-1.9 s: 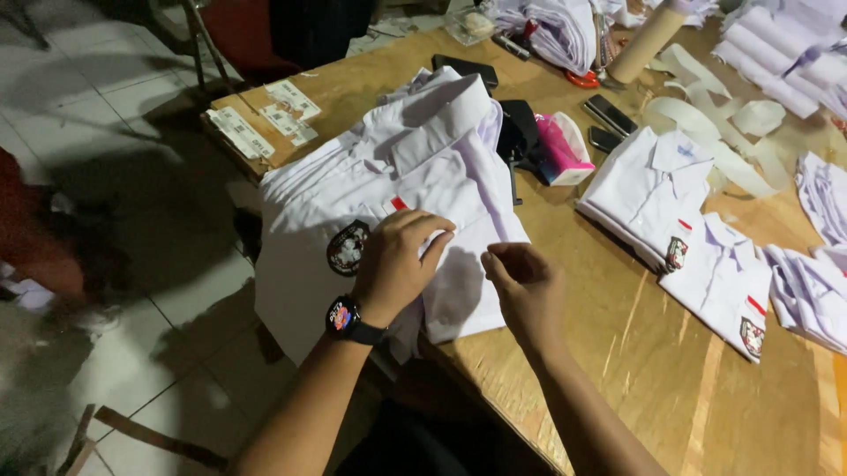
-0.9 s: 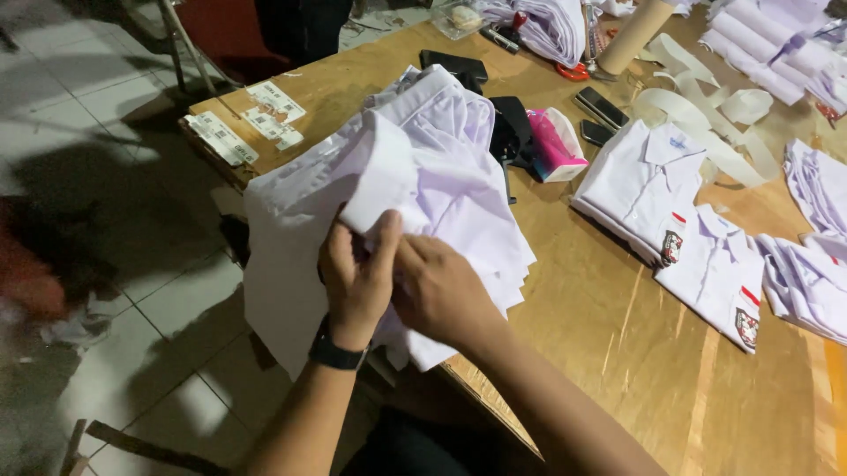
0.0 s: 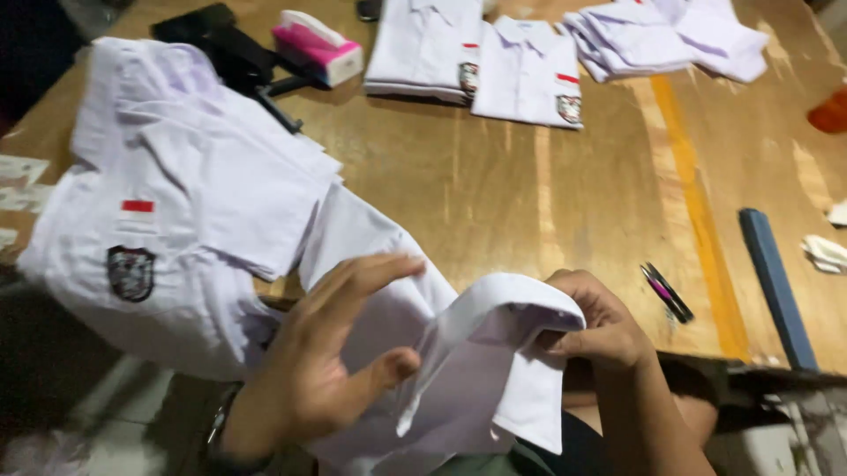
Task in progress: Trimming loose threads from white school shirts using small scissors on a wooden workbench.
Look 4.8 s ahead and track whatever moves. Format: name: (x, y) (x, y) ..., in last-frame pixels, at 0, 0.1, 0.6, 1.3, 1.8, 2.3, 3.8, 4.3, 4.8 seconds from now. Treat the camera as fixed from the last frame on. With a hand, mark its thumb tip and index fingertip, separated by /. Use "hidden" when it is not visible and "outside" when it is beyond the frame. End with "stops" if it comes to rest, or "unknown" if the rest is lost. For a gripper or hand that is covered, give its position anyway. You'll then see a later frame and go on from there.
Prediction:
white short-sleeved school shirt: (437, 364) (465, 374) (479, 350) (496, 266) (499, 267) (521, 265) (529, 247) stops
left hand: (414, 358)/(419, 269) (482, 337)/(506, 294) (487, 253)/(489, 258) (473, 151)/(471, 106) (380, 314)/(360, 319) (404, 296)/(396, 289) (506, 327)/(521, 251) (519, 327)/(521, 250) (515, 329)/(521, 254)
right hand: (554, 347)/(537, 323) (567, 366)/(560, 361) (576, 337)/(574, 345) (609, 171)/(636, 129) (605, 343)/(624, 347) (609, 320)/(623, 305) (521, 288)/(526, 293) (659, 274)/(648, 286) (663, 308)/(689, 284)

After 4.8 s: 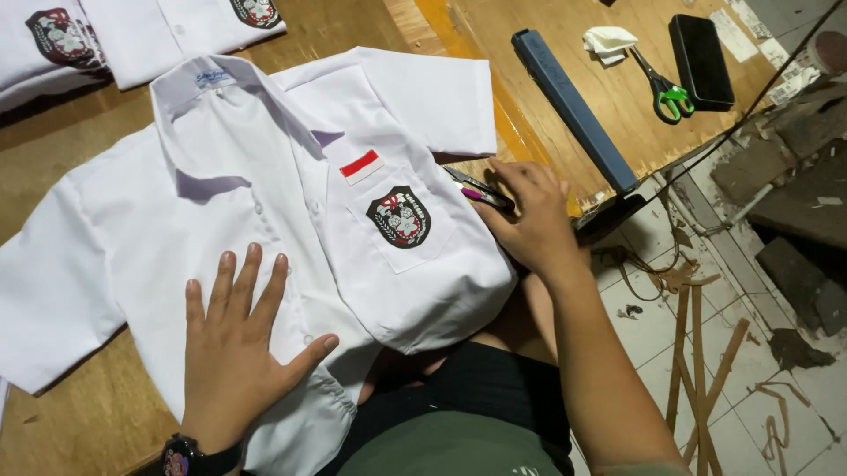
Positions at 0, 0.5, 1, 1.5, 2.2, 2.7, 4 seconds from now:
white short-sleeved school shirt: (285, 245) (285, 245) (258, 251) (246, 250) (235, 225) (220, 205) (222, 210)
pink and black thread snips: (482, 193) (559, 138) (574, 156) stops
left hand: (332, 343)/(283, 258) (331, 296)/(294, 269) (190, 289)/(174, 320) (417, 153)/(369, 24) (242, 136)/(253, 143) (260, 146)/(266, 145) (234, 135)/(254, 128)
right hand: (474, 207)/(488, 163) (513, 159)/(521, 146) (440, 172)/(454, 180) (391, 131)/(394, 122) (290, 137)/(289, 93) (287, 144)/(283, 121) (326, 53)/(304, 39)

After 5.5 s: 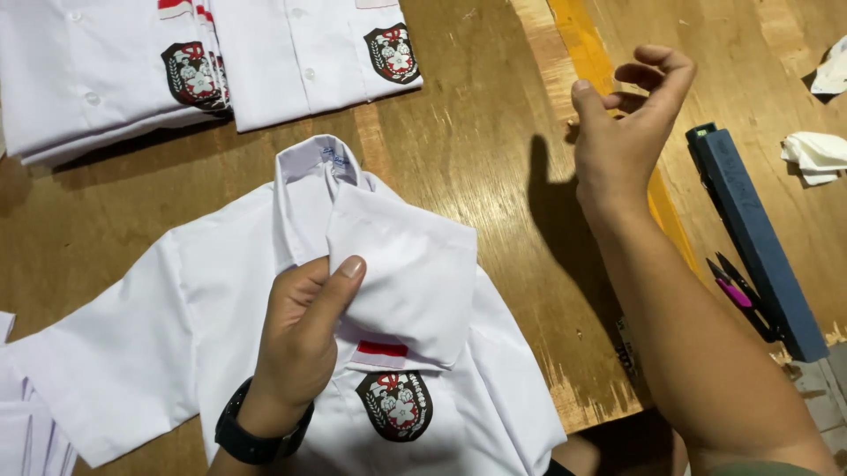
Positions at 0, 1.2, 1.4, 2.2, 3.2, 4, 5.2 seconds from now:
left hand: (353, 262)/(332, 315) (378, 267)/(337, 319) (378, 270)/(339, 319) (343, 250)/(317, 329) (381, 265)/(404, 272) (369, 268)/(379, 236) (406, 295)/(399, 280)
right hand: (584, 88)/(639, 56) (511, 157)/(503, 166) (595, 82)/(595, 114) (385, 299)/(434, 328) (415, 260)/(420, 260) (405, 305)/(399, 249) (429, 291)/(428, 277)

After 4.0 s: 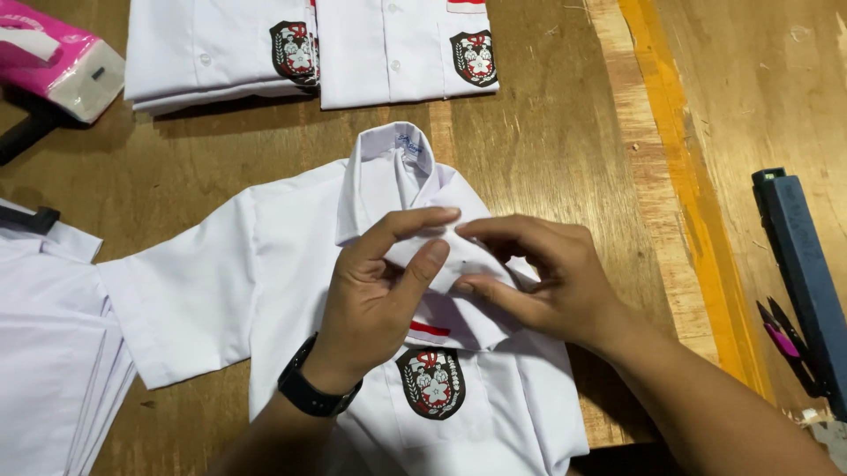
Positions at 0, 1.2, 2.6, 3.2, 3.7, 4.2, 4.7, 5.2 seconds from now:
left hand: (443, 246)/(454, 218) (471, 277)/(468, 262) (503, 316)/(478, 251) (487, 284)/(468, 266) (464, 266)/(458, 260) (467, 271)/(464, 268) (463, 270)/(468, 268) (461, 252)/(462, 244)
right hand: (462, 289)/(466, 236) (488, 279)/(489, 266) (486, 288)/(489, 275) (493, 272)/(486, 258) (480, 275)/(489, 269) (480, 269)/(484, 264) (490, 266)/(493, 256) (486, 269)/(481, 265)

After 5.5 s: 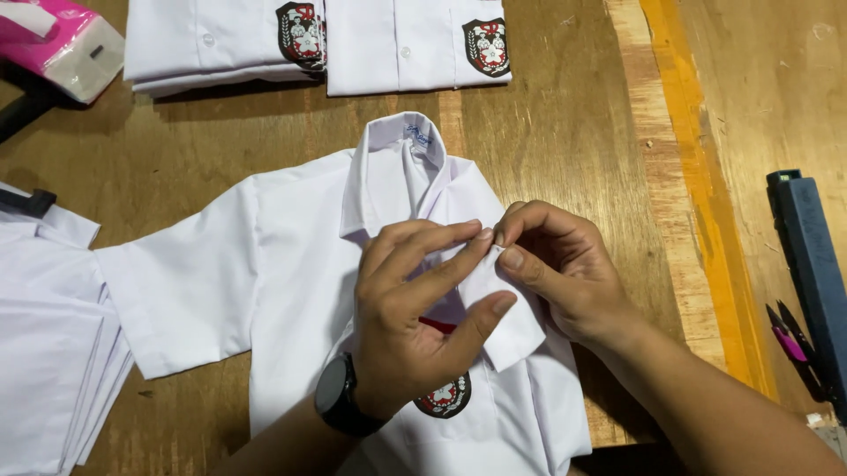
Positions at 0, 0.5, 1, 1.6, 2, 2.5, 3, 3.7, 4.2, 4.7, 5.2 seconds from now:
white short-sleeved school shirt: (408, 307) (411, 308) (408, 310) (404, 313) (419, 327) (468, 303) (428, 311) (388, 337) (403, 308) (404, 307) (401, 293)
pink and black thread snips: (797, 350) (797, 350) (797, 350) (797, 350) (797, 350) (801, 339) (763, 343) (571, 218) (594, 275) (584, 276) (593, 274)
left hand: (510, 293)/(492, 240) (488, 268)/(497, 258) (513, 293)/(489, 269) (508, 296)/(498, 283) (511, 295)/(503, 280) (513, 307)/(516, 305) (490, 291)/(486, 264) (464, 278)/(457, 266) (480, 284)/(476, 264) (496, 280)/(484, 280) (478, 303)/(494, 289)
right hand: (506, 255)/(505, 246) (499, 257)/(492, 239) (496, 265)/(501, 257) (501, 272)/(498, 273) (528, 236)/(513, 229) (780, 363)/(802, 336) (754, 357)/(779, 343) (536, 237)/(516, 214) (512, 284)/(517, 268) (511, 283)/(515, 276) (517, 304)/(519, 295)

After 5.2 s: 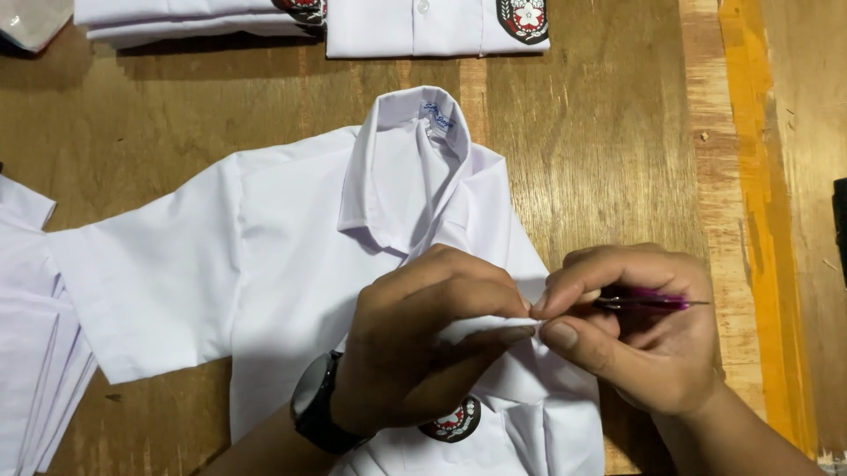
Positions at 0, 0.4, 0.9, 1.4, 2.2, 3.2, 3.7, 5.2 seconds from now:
pink and black thread snips: (646, 303) (592, 269) (563, 294) (560, 295) (559, 295) (555, 293) (560, 286) (648, 171)
left hand: (503, 338)/(522, 317) (515, 313)/(514, 299) (510, 307)/(514, 289) (509, 309)/(512, 291) (512, 306)/(512, 289) (513, 305)/(509, 288) (515, 305)/(512, 292) (507, 256)/(502, 229)
right hand: (544, 329)/(546, 318) (619, 289)/(540, 261) (558, 314)/(535, 274) (550, 319)/(533, 274) (545, 318)/(531, 277) (544, 314)/(528, 280) (546, 303)/(528, 278) (309, 249)/(311, 210)

